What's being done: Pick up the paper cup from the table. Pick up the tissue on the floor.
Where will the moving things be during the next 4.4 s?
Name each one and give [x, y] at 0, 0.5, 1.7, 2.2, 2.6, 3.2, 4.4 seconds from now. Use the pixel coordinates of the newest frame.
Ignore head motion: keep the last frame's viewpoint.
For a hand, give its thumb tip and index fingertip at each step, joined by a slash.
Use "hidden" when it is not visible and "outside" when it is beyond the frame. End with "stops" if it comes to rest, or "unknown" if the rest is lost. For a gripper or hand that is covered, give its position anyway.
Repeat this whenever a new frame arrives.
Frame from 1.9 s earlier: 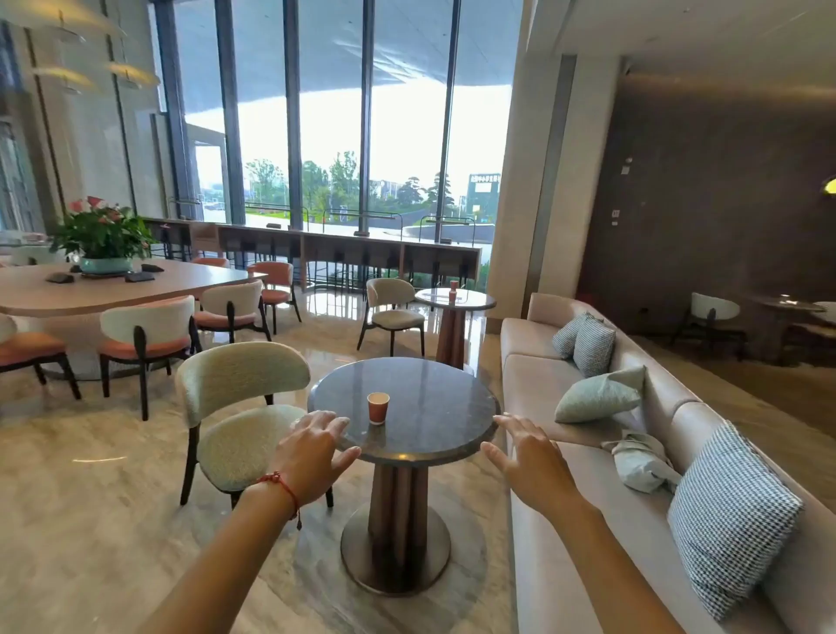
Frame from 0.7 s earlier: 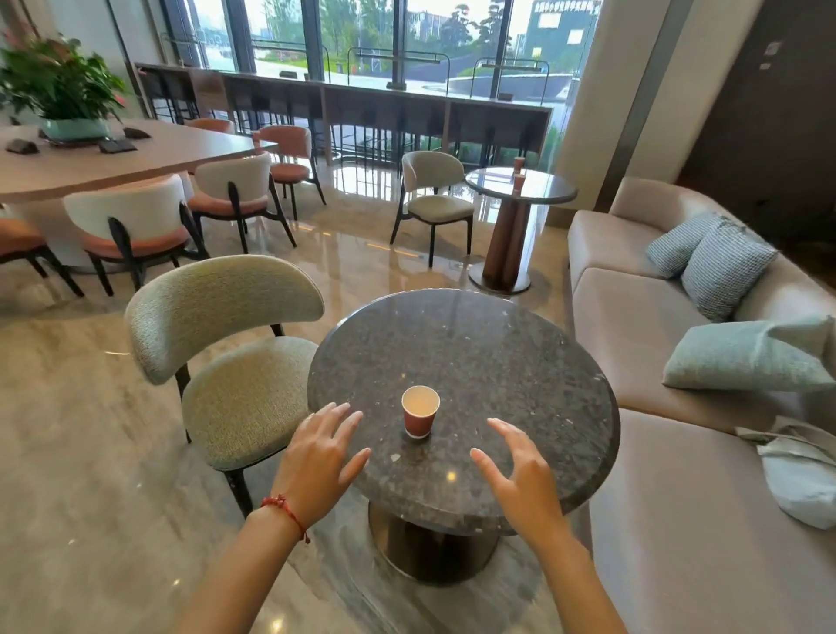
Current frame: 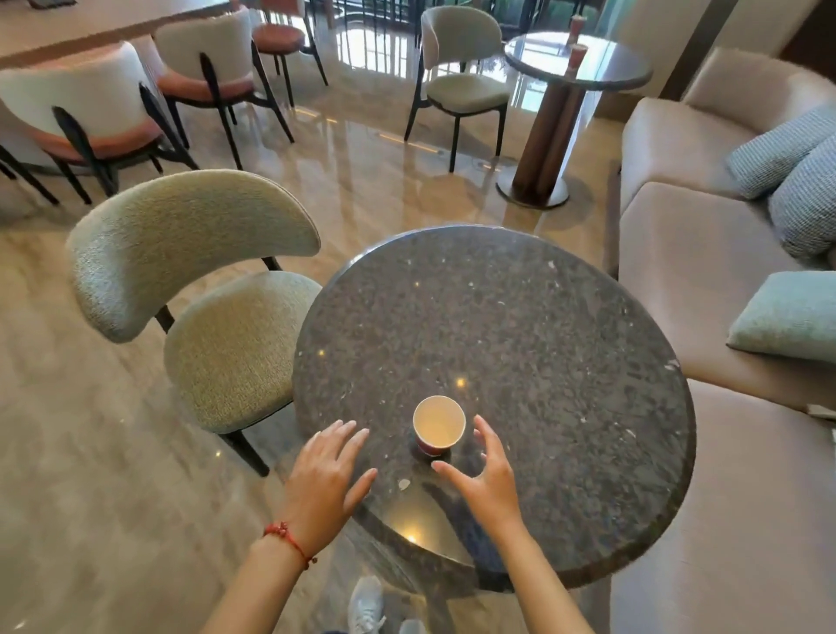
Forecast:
red paper cup: [439, 426] [435, 418] [164, 560] outside outside outside outside
left hand: [375, 446]/[356, 452] [363, 429]/[348, 438] outside outside outside outside outside
right hand: [431, 465]/[471, 413] [409, 437]/[448, 404] [155, 592]/[163, 527] outside outside outside outside

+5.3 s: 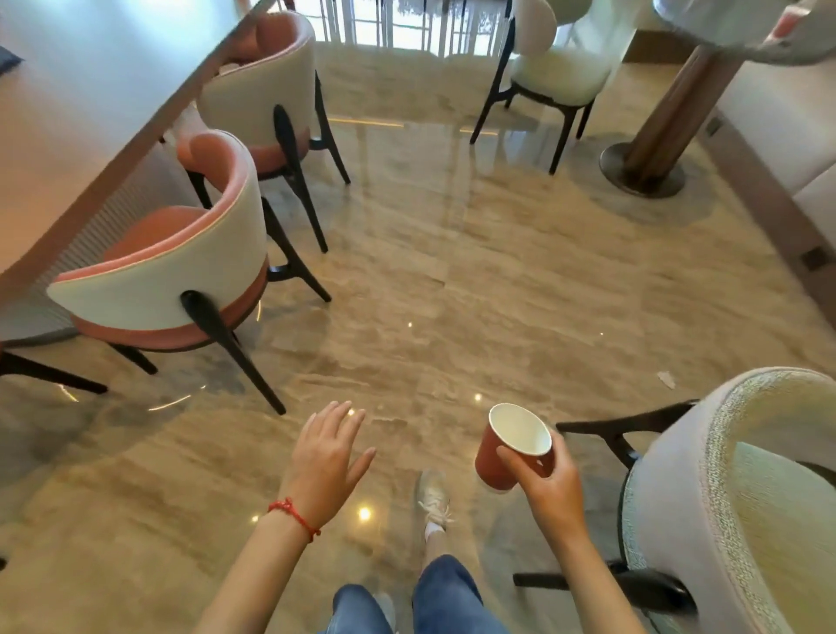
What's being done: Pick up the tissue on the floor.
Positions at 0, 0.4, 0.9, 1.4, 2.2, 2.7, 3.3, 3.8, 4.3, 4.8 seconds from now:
red paper cup: [512, 446] [539, 304] [553, 205] [569, 158] [691, 157] [739, 190] [823, 257] [828, 304] [748, 365] [699, 395]
left hand: [380, 430]/[355, 433] [446, 273]/[420, 291] [478, 166]/[456, 191] [513, 113]/[493, 136] [653, 112]/[633, 132] [738, 124]/[714, 147] outside/[803, 206] [809, 266]/[816, 269] [718, 338]/[722, 339] [672, 375]/[673, 372]
right hand: [494, 454]/[520, 424] [526, 309]/[547, 288] [541, 208]/[561, 195] [558, 157]/[577, 152] [684, 146]/[701, 163] [734, 179]/[757, 202] [814, 248]/outside [828, 287]/[831, 319] [743, 356]/[756, 376] [693, 388]/[710, 402]

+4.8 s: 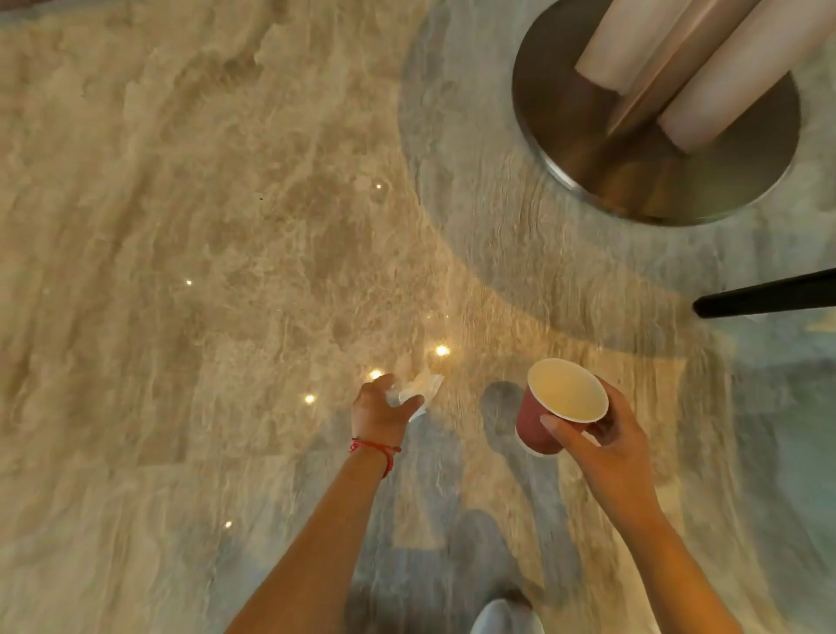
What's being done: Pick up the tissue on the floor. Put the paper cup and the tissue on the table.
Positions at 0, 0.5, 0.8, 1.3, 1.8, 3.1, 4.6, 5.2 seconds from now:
red paper cup: [560, 405] [544, 390] [565, 377] hidden hidden hidden hidden hidden
crumpled white tissue: [422, 390] [429, 393] [415, 385] [316, 327] hidden hidden hidden hidden
left hand: [418, 395]/[396, 377] [422, 399]/[420, 397] [422, 376]/[412, 375] [314, 379]/[261, 362] unknown
right hand: [541, 423]/[576, 373] [527, 405]/[555, 364] [551, 394]/[581, 344] unknown

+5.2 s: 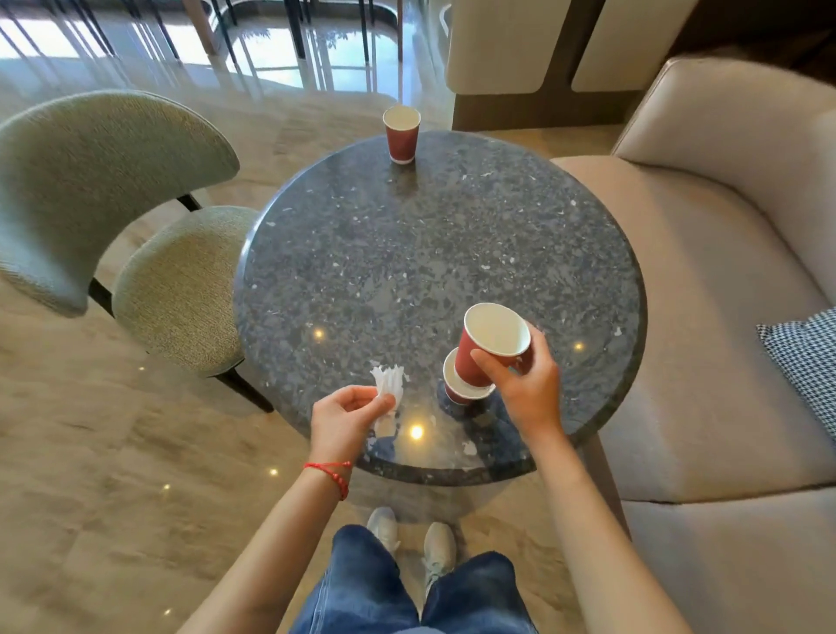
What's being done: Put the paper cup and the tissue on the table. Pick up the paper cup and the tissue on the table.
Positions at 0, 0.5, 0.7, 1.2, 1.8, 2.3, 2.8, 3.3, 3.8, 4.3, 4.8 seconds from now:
red paper cup: [491, 342] [476, 359] [471, 366] [466, 357] [370, 369] [193, 532] outside outside outside outside outside
crumpled white tissue: [387, 397] [381, 384] [382, 383] [366, 382] [280, 422] outside outside outside outside outside outside
red paper cup: [462, 382] [462, 382] [462, 382] [457, 373] [373, 391] [217, 546] outside outside outside outside outside
left hand: [393, 395]/[384, 393] [388, 382]/[383, 378] [387, 382]/[382, 378] [373, 379]/[366, 376] [287, 415]/[277, 416] outside outside outside outside outside outside
right hand: [471, 356]/[502, 321] [452, 379]/[492, 341] [444, 389]/[485, 351] [439, 381]/[474, 350] [359, 408]/[373, 355] [211, 580]/[179, 524] outside outside outside outside outside

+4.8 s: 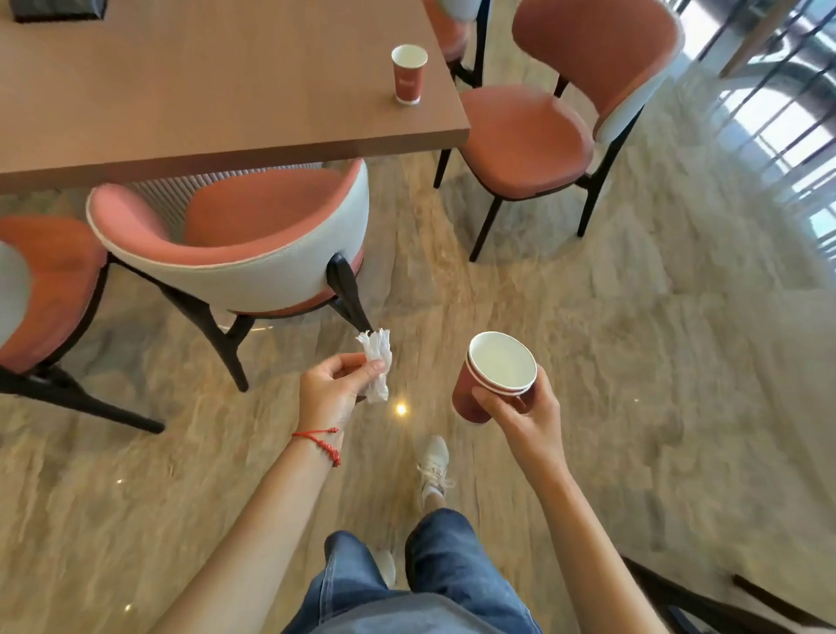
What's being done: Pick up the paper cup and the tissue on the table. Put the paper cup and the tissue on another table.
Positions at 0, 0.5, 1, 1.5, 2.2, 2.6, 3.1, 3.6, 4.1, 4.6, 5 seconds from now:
red paper cup: [500, 366] [499, 175] [463, 65] [428, 1] [408, 39] [407, 59] [425, 53] [480, 67] [621, 88] [786, 134] outside
crumpled white tissue: [376, 363] [411, 187] [388, 84] [374, 59] [369, 72] [366, 72] [372, 65] [417, 74] [551, 80] [707, 108] [816, 77]
red paper cup: [487, 390] [492, 193] [456, 81] [425, 16] [410, 47] [409, 65] [424, 63] [475, 78] [611, 97] [770, 140] outside
red paper cup: [409, 73] [409, 73] [409, 73] [409, 73] [409, 73] [409, 66] [420, 69] [468, 86] [599, 104] [749, 146] outside
left hand: [383, 360]/[372, 357] [417, 186]/[410, 182] [393, 85]/[386, 80] [378, 59]/[371, 57] [373, 69]/[368, 70] [371, 72]/[365, 69] [376, 63]/[369, 61] [422, 76]/[415, 69] [558, 81]/[551, 77] [711, 109]/[706, 107] [822, 78]/[817, 77]
right hand: [469, 395]/[499, 358] [481, 195]/[499, 172] [445, 84]/[463, 64] [416, 15]/[429, 0] [400, 61]/[411, 29] [398, 80]/[412, 50] [414, 66]/[425, 55] [461, 86]/[478, 67] [591, 98]/[621, 87] [746, 138]/[786, 132] outside

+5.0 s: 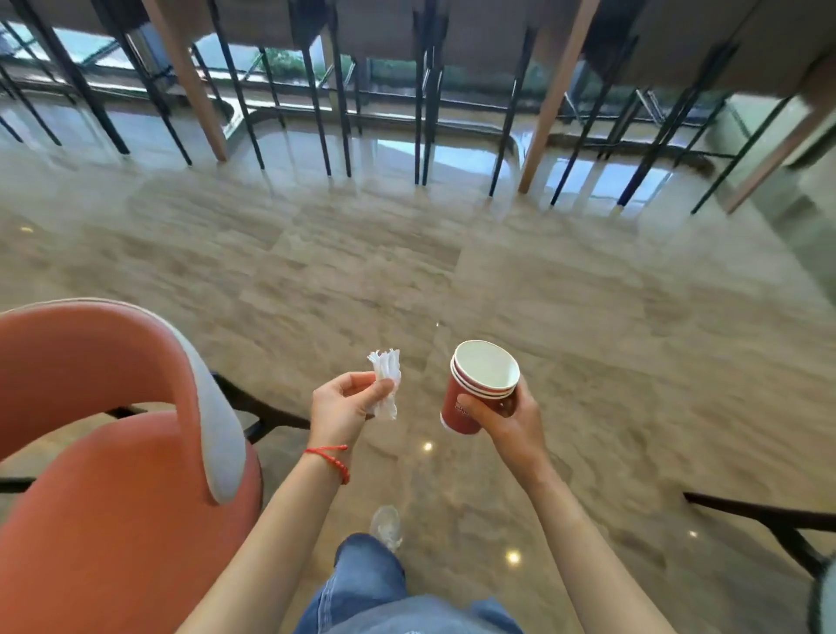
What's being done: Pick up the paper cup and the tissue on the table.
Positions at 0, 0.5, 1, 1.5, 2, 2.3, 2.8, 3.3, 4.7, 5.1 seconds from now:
red paper cup: [485, 370] [506, 223] [526, 147] [513, 86] [573, 78] [645, 95] [739, 136] outside outside outside
crumpled white tissue: [385, 382] [425, 232] [465, 154] [464, 85] [532, 68] [600, 83] [696, 110] [802, 109] outside outside
red paper cup: [478, 388] [499, 236] [521, 158] [508, 96] [565, 86] [634, 102] [724, 140] [821, 138] outside outside
red paper cup: [468, 408] [489, 251] [513, 171] [500, 107] [554, 94] [621, 109] [706, 144] [801, 142] outside outside
left hand: [392, 380]/[385, 377] [431, 231]/[426, 230] [470, 153]/[466, 153] [468, 86]/[464, 85] [536, 71]/[533, 68] [603, 85]/[602, 83] [698, 114]/[696, 110] [802, 113]/[799, 109] outside outside
right hand: [457, 401]/[481, 365] [480, 245]/[502, 222] [506, 165]/[521, 148] [495, 100]/[509, 88] [551, 88]/[571, 79] [619, 98]/[642, 98] [711, 131]/[733, 141] [810, 129]/[834, 142] outside outside

